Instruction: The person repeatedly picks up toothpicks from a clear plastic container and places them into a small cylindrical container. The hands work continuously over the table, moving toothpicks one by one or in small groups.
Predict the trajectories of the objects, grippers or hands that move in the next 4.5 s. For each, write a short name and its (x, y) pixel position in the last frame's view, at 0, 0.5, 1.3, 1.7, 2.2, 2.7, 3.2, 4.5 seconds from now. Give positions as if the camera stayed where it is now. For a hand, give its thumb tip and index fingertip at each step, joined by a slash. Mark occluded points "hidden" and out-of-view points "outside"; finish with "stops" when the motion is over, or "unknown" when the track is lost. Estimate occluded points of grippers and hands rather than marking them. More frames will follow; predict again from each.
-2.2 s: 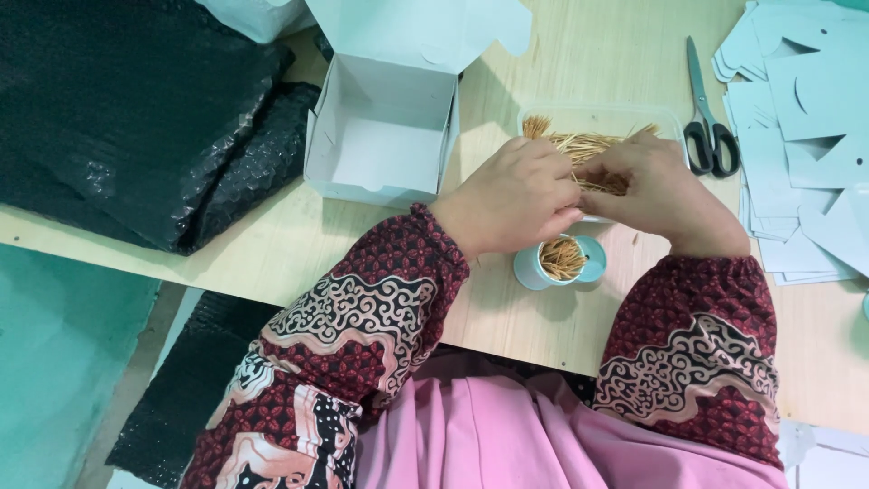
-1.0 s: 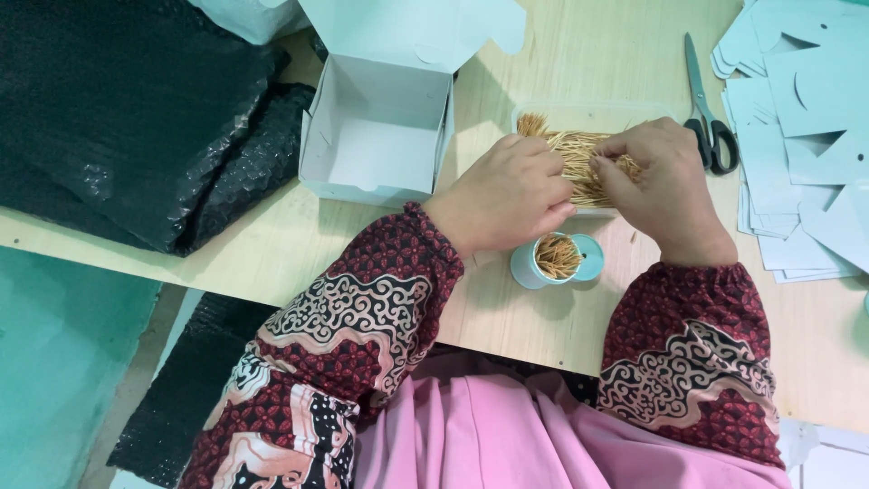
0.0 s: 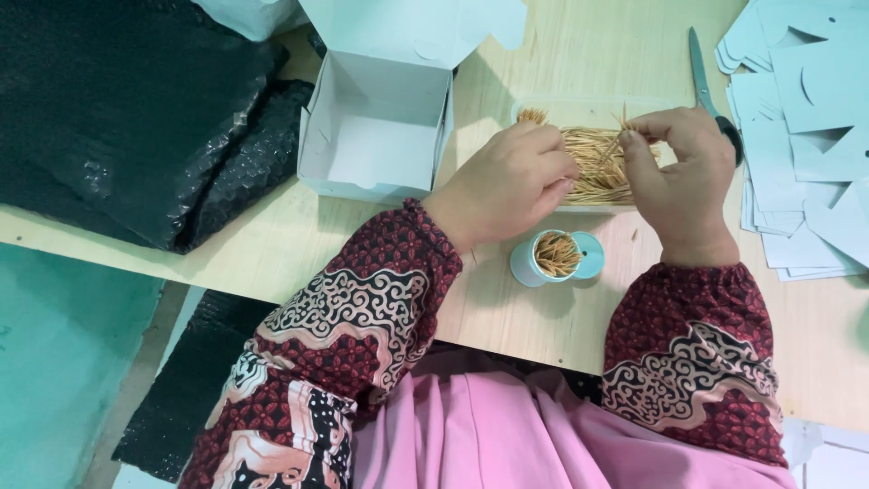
small bunch of wooden toothpicks: (625, 124) (624, 134) (603, 137) (595, 130) (593, 132) (597, 137) (585, 130) (599, 167)
left hand: (573, 178)/(572, 179) (613, 156)/(621, 153) (604, 146)/(607, 150) (599, 144)/(600, 147) (595, 143)/(595, 150) (593, 141)/(588, 152) (593, 144)/(590, 152) (596, 170)/(591, 176)
right hand: (633, 130)/(630, 137) (630, 136)/(631, 135) (607, 149)/(611, 141) (604, 149)/(603, 143) (605, 150)/(606, 138) (611, 151)/(614, 135) (621, 145)/(618, 131) (544, 214)/(614, 121)

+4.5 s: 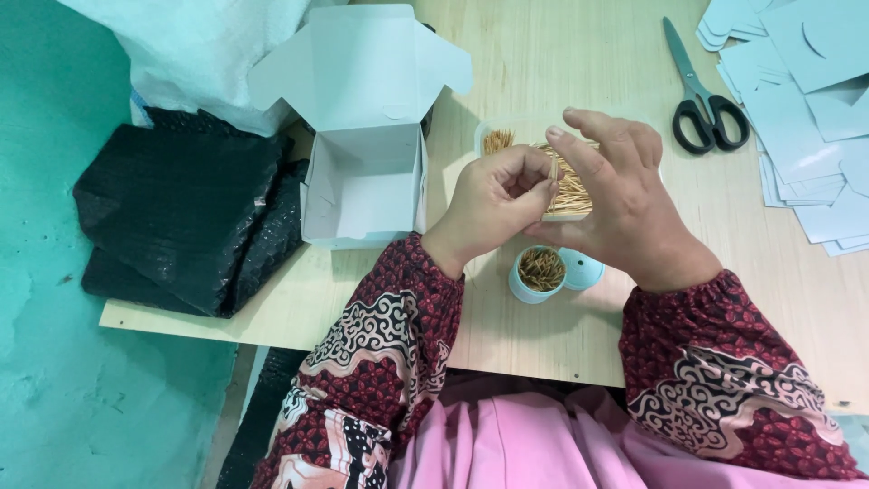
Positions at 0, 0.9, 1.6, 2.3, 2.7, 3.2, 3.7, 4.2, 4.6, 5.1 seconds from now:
small bunch of wooden toothpicks: (554, 181) (555, 235) (539, 268) hidden hidden hidden hidden hidden hidden hidden
small bunch of wooden toothpicks: hidden hidden hidden hidden hidden hidden (556, 154) (563, 169) (567, 173) (561, 168)
left hand: (554, 184)/(546, 191) (561, 246)/(563, 249) (521, 237)/(538, 239) (531, 227)/(535, 220) (537, 224)/(532, 211) (546, 174)/(540, 179) (544, 185)/(541, 186) (548, 172)/(544, 159) (557, 170)/(549, 167) (552, 160)/(545, 168)
right hand: (519, 232)/(550, 139) (564, 235)/(565, 236) (544, 265)/(542, 257) (579, 176)/(577, 173) (560, 200)/(554, 154) (553, 198)/(568, 184) (549, 206)/(568, 191) (557, 180)/(576, 173) (575, 178)/(581, 175) (587, 175)/(589, 173)

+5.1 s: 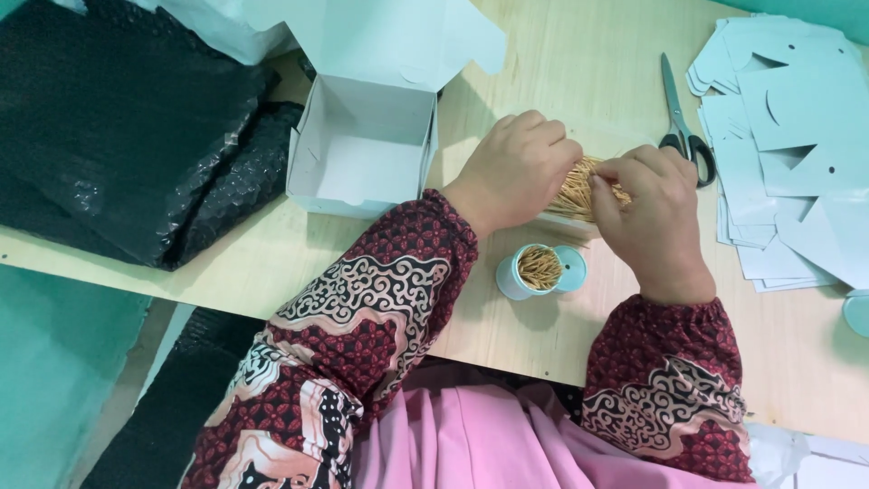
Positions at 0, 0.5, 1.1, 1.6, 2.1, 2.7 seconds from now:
small bunch of wooden toothpicks: (581, 166) (576, 168) (574, 172) (571, 176) stops
left hand: (576, 156)/(564, 162) (571, 167)/(562, 166) (570, 169)/(560, 170) stops
right hand: (598, 178)/(601, 176) (596, 175)/(598, 170) (583, 179)/(582, 173) (580, 181)/(579, 177) (578, 182)/(578, 175) (573, 184)/(579, 177)

